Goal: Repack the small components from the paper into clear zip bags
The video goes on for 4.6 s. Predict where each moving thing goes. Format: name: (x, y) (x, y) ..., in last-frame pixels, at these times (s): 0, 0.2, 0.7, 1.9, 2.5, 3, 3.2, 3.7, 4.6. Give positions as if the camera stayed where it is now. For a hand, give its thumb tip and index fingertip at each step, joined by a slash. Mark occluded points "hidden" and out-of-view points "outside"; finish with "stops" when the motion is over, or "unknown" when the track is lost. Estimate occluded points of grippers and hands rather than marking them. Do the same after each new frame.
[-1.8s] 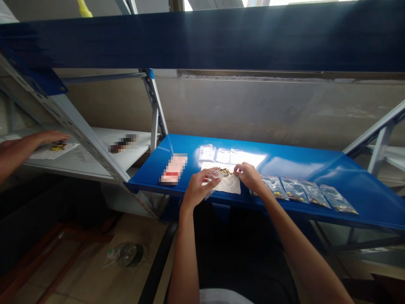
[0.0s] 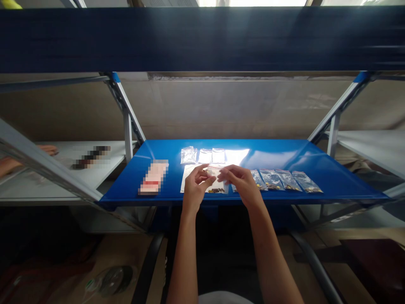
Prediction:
clear zip bag: (216, 181) (216, 182) (218, 185) (233, 187) (232, 191) (239, 159) (237, 159) (235, 163) (228, 162)
left hand: (216, 176)/(209, 165) (212, 174)/(213, 171) (211, 173)/(212, 175) (230, 176)/(231, 178) (232, 178)/(232, 183) (237, 156)/(236, 149) (230, 156)/(231, 148) (220, 159)/(217, 159) (218, 161)/(215, 154)
right hand: (222, 170)/(220, 173) (222, 171)/(219, 176) (220, 173)/(218, 178) (237, 180)/(236, 181) (235, 184)/(234, 183) (237, 162)/(241, 157) (237, 162)/(241, 154) (231, 156)/(231, 151) (223, 154)/(226, 153)

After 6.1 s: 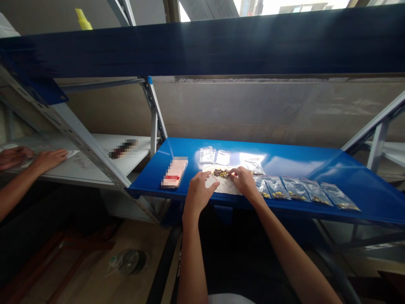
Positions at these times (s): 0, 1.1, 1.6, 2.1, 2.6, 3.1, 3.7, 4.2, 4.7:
clear zip bag: (211, 181) (209, 182) (208, 182) (210, 181) (207, 185) (206, 186) (211, 188) (209, 188) (207, 189)
right hand: (231, 175)/(228, 175) (229, 176)/(227, 175) (230, 171)/(228, 173) (217, 176)/(214, 178) (227, 177)/(225, 177) (226, 176)/(225, 177) (221, 172)/(217, 176) (229, 169)/(226, 170) (225, 176)/(221, 176)

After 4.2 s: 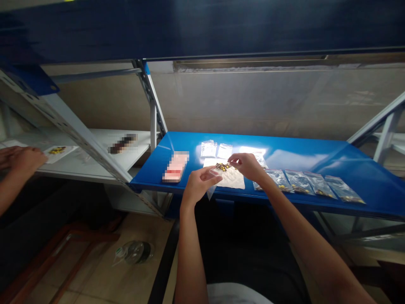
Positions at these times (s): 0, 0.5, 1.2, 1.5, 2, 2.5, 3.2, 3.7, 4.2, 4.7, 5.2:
clear zip bag: (211, 182) (209, 183) (212, 184) (210, 183) (207, 184) (208, 183) (206, 184) (206, 184) (213, 184) (226, 182) (232, 176)
left hand: (222, 177)/(218, 167) (218, 176)/(213, 167) (225, 179)/(223, 170) (222, 177)/(217, 168) (217, 176)/(213, 168) (219, 175)/(215, 168) (216, 174)/(213, 167) (216, 175)/(213, 168) (224, 178)/(220, 166) (225, 177)/(224, 175) (228, 170)/(228, 174)
right hand: (231, 163)/(227, 164) (227, 170)/(223, 170) (220, 172)/(218, 178) (228, 169)/(224, 170) (225, 170)/(224, 173) (220, 165)/(220, 169) (223, 171)/(221, 172) (224, 167)/(223, 170) (218, 183)/(215, 179) (231, 173)/(232, 170) (240, 170)/(243, 167)

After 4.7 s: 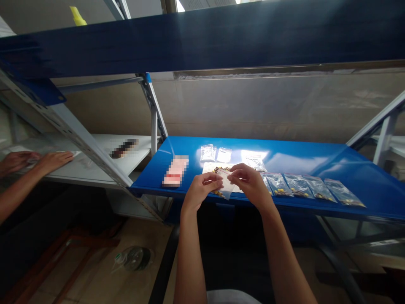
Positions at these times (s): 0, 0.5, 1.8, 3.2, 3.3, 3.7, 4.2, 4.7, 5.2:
clear zip bag: (224, 186) (232, 180) (233, 185) (277, 156) (277, 157) (272, 161) (268, 161) stops
clear zip bag: (223, 155) (223, 155) (223, 155) (223, 155) (223, 155) (223, 155) (224, 153) (229, 148) (223, 173)
left hand: (224, 181)/(222, 179) (227, 174)/(227, 178) (231, 174)/(228, 178) (269, 159)/(268, 147) (269, 159)/(268, 148) (259, 163)/(258, 160) (228, 156)/(226, 153) (233, 152)/(229, 152) (224, 171)/(222, 167)
right hand: (229, 177)/(230, 174) (238, 174)/(241, 171) (232, 179)/(232, 183) (274, 161)/(276, 159) (274, 162)/(276, 160) (272, 164)/(270, 160) (237, 150)/(234, 145) (237, 146)/(234, 147) (230, 178)/(229, 176)

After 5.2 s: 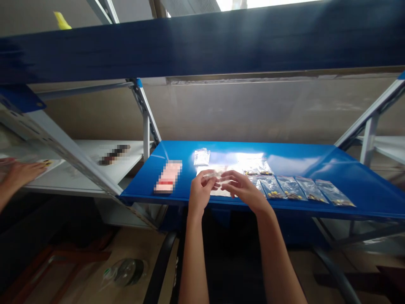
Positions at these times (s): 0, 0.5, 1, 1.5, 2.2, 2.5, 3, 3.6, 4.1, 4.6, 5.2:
clear zip bag: (216, 179) (215, 186) (209, 186) (203, 187) (204, 192) (205, 193) (203, 190) (204, 186) (197, 187) (196, 191) (200, 194)
left hand: (217, 177)/(215, 172) (220, 191)/(218, 171) (218, 188)/(213, 177) (210, 182)/(209, 177) (210, 184)/(208, 178) (213, 184)/(211, 177) (216, 184)/(210, 172) (215, 184)/(211, 172) (208, 179)/(204, 173) (203, 180)/(201, 174) (211, 185)/(206, 177)
right hand: (222, 184)/(222, 182) (215, 186)/(215, 191) (215, 186)/(214, 193) (227, 171)/(224, 172) (217, 168)/(216, 169) (210, 177)/(207, 181) (207, 181)/(207, 185) (208, 184)/(207, 184) (225, 172)/(221, 173) (226, 171)/(224, 174) (204, 179)/(201, 184)

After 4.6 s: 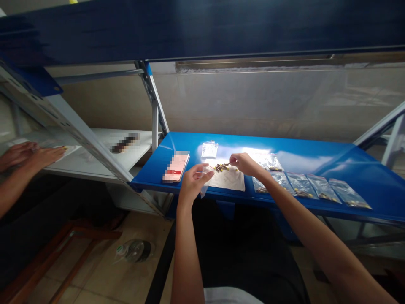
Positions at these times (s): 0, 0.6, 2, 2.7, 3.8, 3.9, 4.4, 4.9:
clear zip bag: (204, 181) (208, 184) (208, 183) (207, 183) (209, 182) (210, 182) (209, 183) (214, 184)
left hand: (212, 171)/(209, 165) (220, 176)/(215, 168) (218, 175)/(214, 168) (217, 175)/(213, 168) (218, 174)/(216, 168) (218, 175)/(216, 168) (219, 175)/(215, 168) (223, 179)/(221, 170)
right hand: (234, 164)/(232, 167) (213, 170)/(210, 174) (221, 161)/(218, 167) (228, 164)/(226, 167) (236, 168)/(234, 170) (236, 167)/(233, 168) (237, 167)/(236, 169) (221, 167)/(218, 171)

